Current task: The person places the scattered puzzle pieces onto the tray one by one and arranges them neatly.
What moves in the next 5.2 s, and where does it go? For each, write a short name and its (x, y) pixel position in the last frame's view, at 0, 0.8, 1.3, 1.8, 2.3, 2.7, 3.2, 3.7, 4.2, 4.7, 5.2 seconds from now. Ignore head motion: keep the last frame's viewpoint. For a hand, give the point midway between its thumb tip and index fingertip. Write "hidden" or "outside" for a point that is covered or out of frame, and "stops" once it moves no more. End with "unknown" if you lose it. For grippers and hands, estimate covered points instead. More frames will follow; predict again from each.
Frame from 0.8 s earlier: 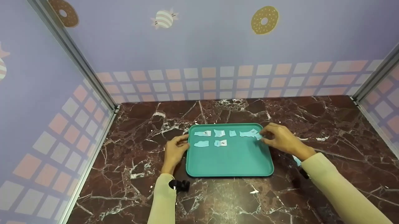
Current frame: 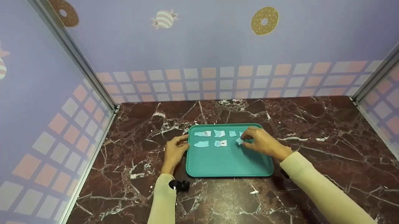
right hand: (240, 139) (235, 140) (235, 141) (246, 137) (263, 134) (274, 136) (283, 143) (289, 152) (294, 155) (298, 155) (299, 156)

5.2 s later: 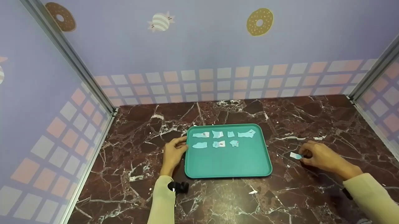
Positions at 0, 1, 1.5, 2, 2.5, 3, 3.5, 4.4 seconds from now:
oblong blue and white puzzle piece: (296, 156) (292, 152) (282, 146) (265, 141) (254, 141) (250, 142) stops
right hand: (297, 155) (293, 151) (283, 145) (267, 139) (256, 139) (251, 139) stops

